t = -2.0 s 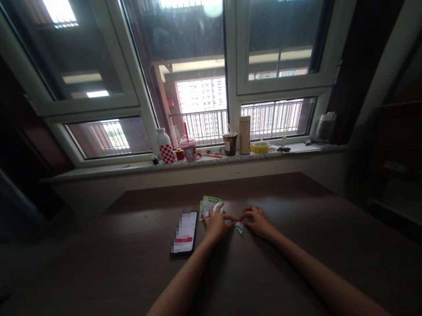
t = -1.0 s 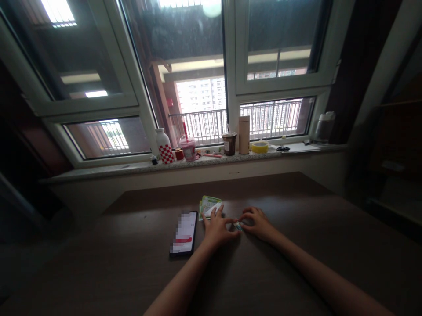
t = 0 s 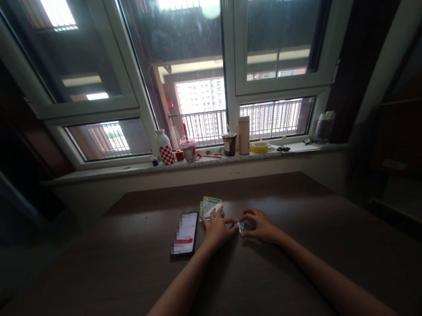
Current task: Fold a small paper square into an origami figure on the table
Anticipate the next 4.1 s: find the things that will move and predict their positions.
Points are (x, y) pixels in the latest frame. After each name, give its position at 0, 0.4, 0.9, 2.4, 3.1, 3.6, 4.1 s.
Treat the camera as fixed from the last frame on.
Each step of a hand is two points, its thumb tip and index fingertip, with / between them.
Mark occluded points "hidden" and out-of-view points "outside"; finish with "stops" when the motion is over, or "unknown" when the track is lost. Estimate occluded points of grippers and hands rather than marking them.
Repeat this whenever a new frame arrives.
right hand: (242, 235)/(240, 222) (242, 222)/(242, 220) (240, 222)/(242, 219) (243, 224)/(241, 222) (242, 229)/(241, 221) (243, 235)/(242, 222) (242, 222)/(242, 221)

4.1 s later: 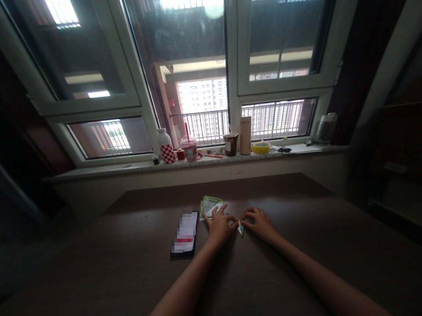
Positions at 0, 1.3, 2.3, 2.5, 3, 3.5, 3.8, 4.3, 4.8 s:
right hand: (242, 222)/(241, 221) (244, 222)/(241, 221) (242, 222)/(241, 218) (242, 223)/(241, 219) (243, 228)/(241, 219) (244, 232)/(241, 220) (245, 225)/(242, 221) (244, 221)/(244, 223) (244, 218)/(243, 219)

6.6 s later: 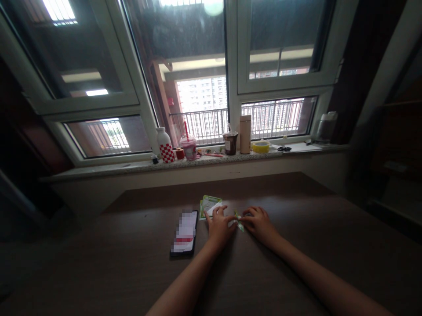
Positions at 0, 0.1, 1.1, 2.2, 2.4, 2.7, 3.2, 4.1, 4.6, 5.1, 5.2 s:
left hand: (236, 224)/(237, 219) (236, 224)/(238, 219) (237, 223)/(239, 218) (238, 224)/(237, 222) (237, 223)/(236, 222) (237, 224)/(236, 226) (237, 222)/(238, 217) (241, 224)/(239, 215) (241, 223)/(237, 213) (238, 221)/(233, 211) (238, 222)/(233, 211)

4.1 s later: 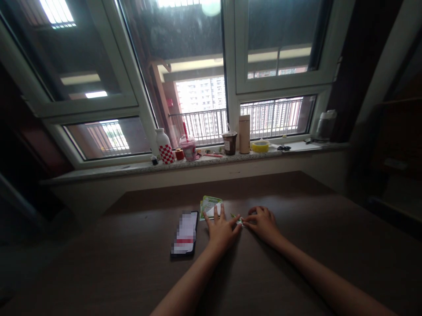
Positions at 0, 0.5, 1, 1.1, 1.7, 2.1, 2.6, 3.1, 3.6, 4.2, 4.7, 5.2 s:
left hand: (242, 224)/(240, 214) (241, 222)/(237, 213) (239, 221)/(234, 211) (239, 222)/(233, 211) (239, 222)/(237, 214) (238, 222)/(235, 214) (236, 221)/(233, 213) (237, 222)/(232, 212) (235, 222)/(231, 211) (238, 223)/(238, 211) (239, 225)/(241, 219) (239, 224)/(241, 221)

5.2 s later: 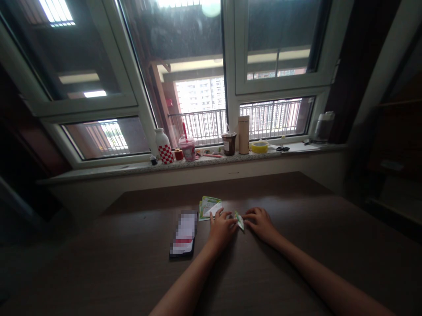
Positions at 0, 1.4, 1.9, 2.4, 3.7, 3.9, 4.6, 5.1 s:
left hand: (237, 225)/(239, 222) (231, 220)/(232, 217) (238, 224)/(239, 220) (238, 223)/(235, 217) (235, 224)/(232, 222) stops

